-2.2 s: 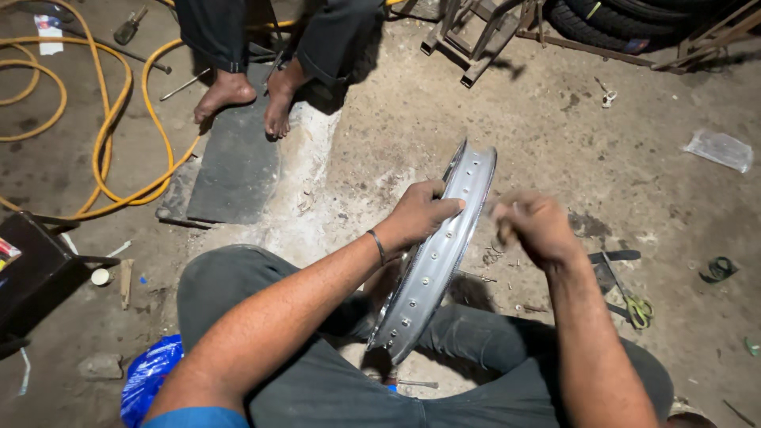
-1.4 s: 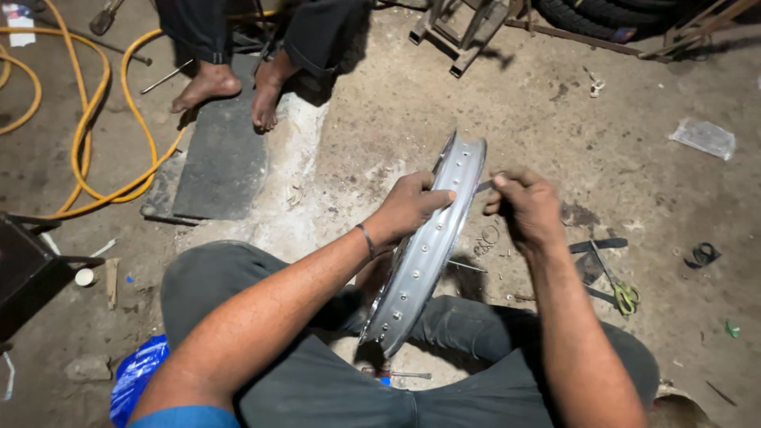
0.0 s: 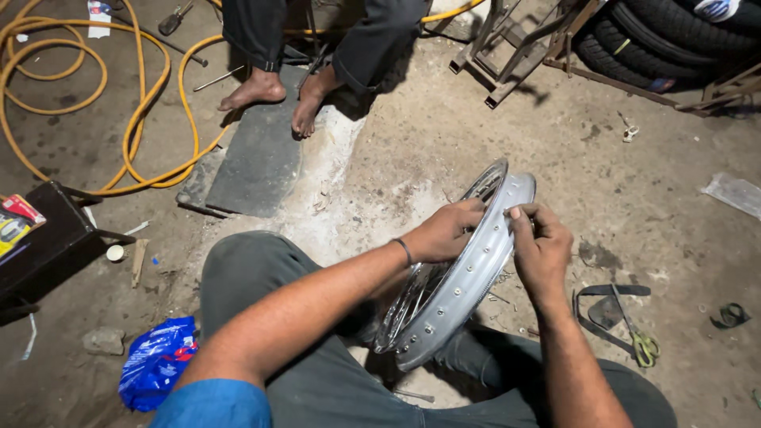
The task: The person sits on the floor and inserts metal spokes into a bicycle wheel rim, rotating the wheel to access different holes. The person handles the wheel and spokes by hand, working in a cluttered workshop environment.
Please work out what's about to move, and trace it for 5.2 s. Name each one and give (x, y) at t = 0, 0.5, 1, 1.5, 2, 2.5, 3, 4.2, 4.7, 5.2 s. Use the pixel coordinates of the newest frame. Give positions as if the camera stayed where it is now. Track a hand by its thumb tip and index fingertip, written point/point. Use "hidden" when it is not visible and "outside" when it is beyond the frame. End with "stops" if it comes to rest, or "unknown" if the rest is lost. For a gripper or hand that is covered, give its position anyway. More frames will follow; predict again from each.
left hand: (482, 237)/(498, 225) (489, 221)/(489, 207) (489, 232)/(496, 215) (485, 239)/(492, 228) (489, 230)/(494, 211) (490, 216)/(492, 198) (484, 225)/(492, 206) (486, 224)/(490, 205) (488, 232)/(493, 208) (471, 236)/(479, 223)
right hand: (519, 212)/(514, 215) (509, 214)/(509, 215) (505, 220)/(504, 213) (503, 221)/(505, 213) (503, 223)/(503, 217) (506, 223)/(506, 216) (505, 224)/(504, 216) (504, 227)/(503, 219) (494, 235)/(498, 228) (505, 223)/(512, 222)

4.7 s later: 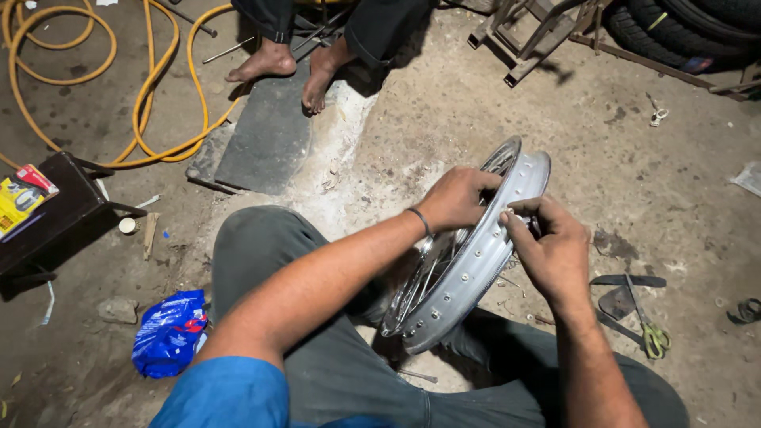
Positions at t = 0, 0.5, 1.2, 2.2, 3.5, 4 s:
silver spoked wheel rim: (468, 247) (470, 247) (471, 250) (460, 232) (466, 235) (469, 236)
small flat metal spoke wrench: hidden hidden hidden (525, 198) (535, 223) (554, 207)
left hand: (502, 214)/(509, 189) (483, 218)/(492, 205) (515, 225)/(516, 219) (492, 185)/(472, 204) (503, 196)/(487, 211) (507, 197)/(496, 203)
right hand: (508, 217)/(513, 211) (521, 205)/(528, 204) (560, 214)/(565, 214) (548, 186)/(518, 193) (530, 231)/(531, 232) (548, 209)/(546, 204)

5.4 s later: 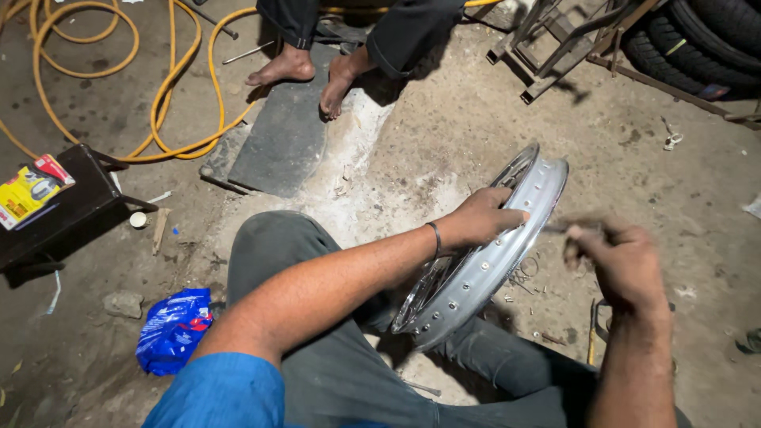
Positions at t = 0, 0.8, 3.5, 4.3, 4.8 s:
silver spoked wheel rim: (484, 251) (494, 255) (475, 249) (489, 257) (498, 260)
small flat metal spoke wrench: (564, 228) (569, 243) hidden hidden hidden
left hand: (525, 218)/(520, 218) (513, 236)/(535, 226) (559, 214)/(568, 185) (530, 235)/(536, 216) (526, 236)/(533, 221)
right hand: (563, 236)/(556, 224) (586, 210)/(579, 203) (542, 184)/(543, 186) (542, 225)/(546, 214) (533, 233)/(543, 220)

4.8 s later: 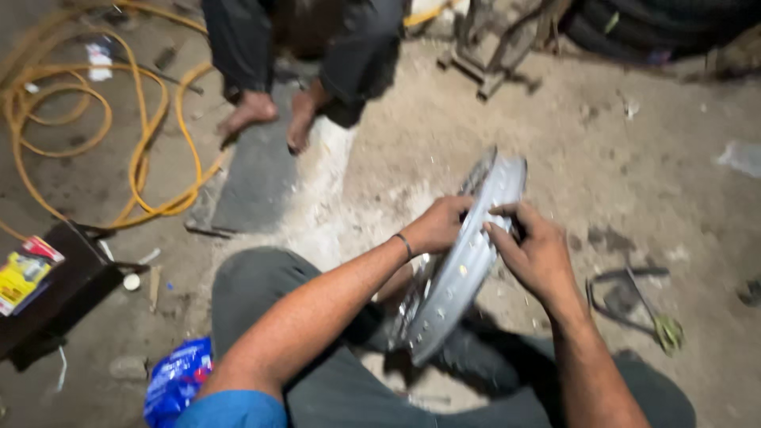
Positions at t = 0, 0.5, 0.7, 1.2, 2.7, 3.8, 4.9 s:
left hand: (487, 231)/(492, 216) (487, 236)/(495, 218) (485, 233)/(491, 213) (491, 235)/(499, 216) (491, 234)/(500, 215) (492, 244)/(501, 228) unknown

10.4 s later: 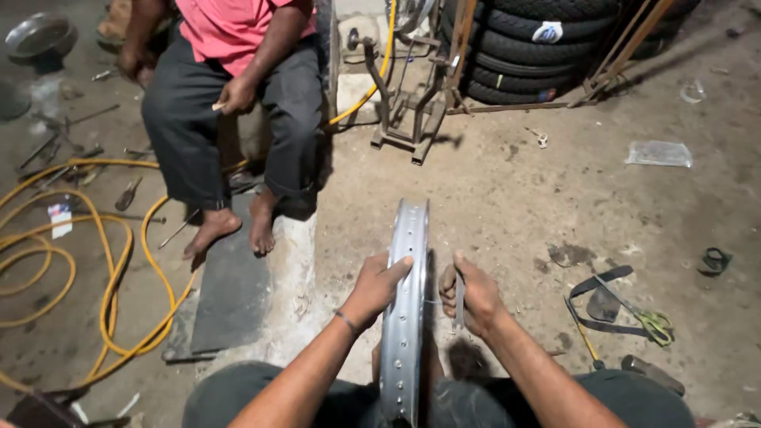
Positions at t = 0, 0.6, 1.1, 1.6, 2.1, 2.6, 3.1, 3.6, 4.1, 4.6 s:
silver spoked wheel rim: (405, 311) (408, 328) (416, 327) (409, 325) (418, 325) (415, 325) (416, 315) (427, 321) stops
small flat metal spoke wrench: (459, 300) (447, 295) (445, 324) (435, 330) hidden hidden hidden hidden hidden hidden
left hand: (410, 260)/(412, 270) (411, 283)/(398, 306) (422, 293)/(425, 309) (413, 293)/(421, 303) (424, 298)/(429, 309) (420, 291)/(432, 297) (422, 284)/(423, 293) (437, 292)/(435, 302) (444, 288)/(444, 296) (436, 282)/(433, 291)
right hand: (468, 247)/(453, 272) (463, 282)/(445, 291) (452, 308)/(450, 311) (439, 328)/(440, 320) (444, 289)/(442, 288) (447, 295)/(446, 293) (447, 323)/(452, 320) (459, 284)/(460, 283) (463, 271)/(458, 275) (461, 316)/(459, 313)

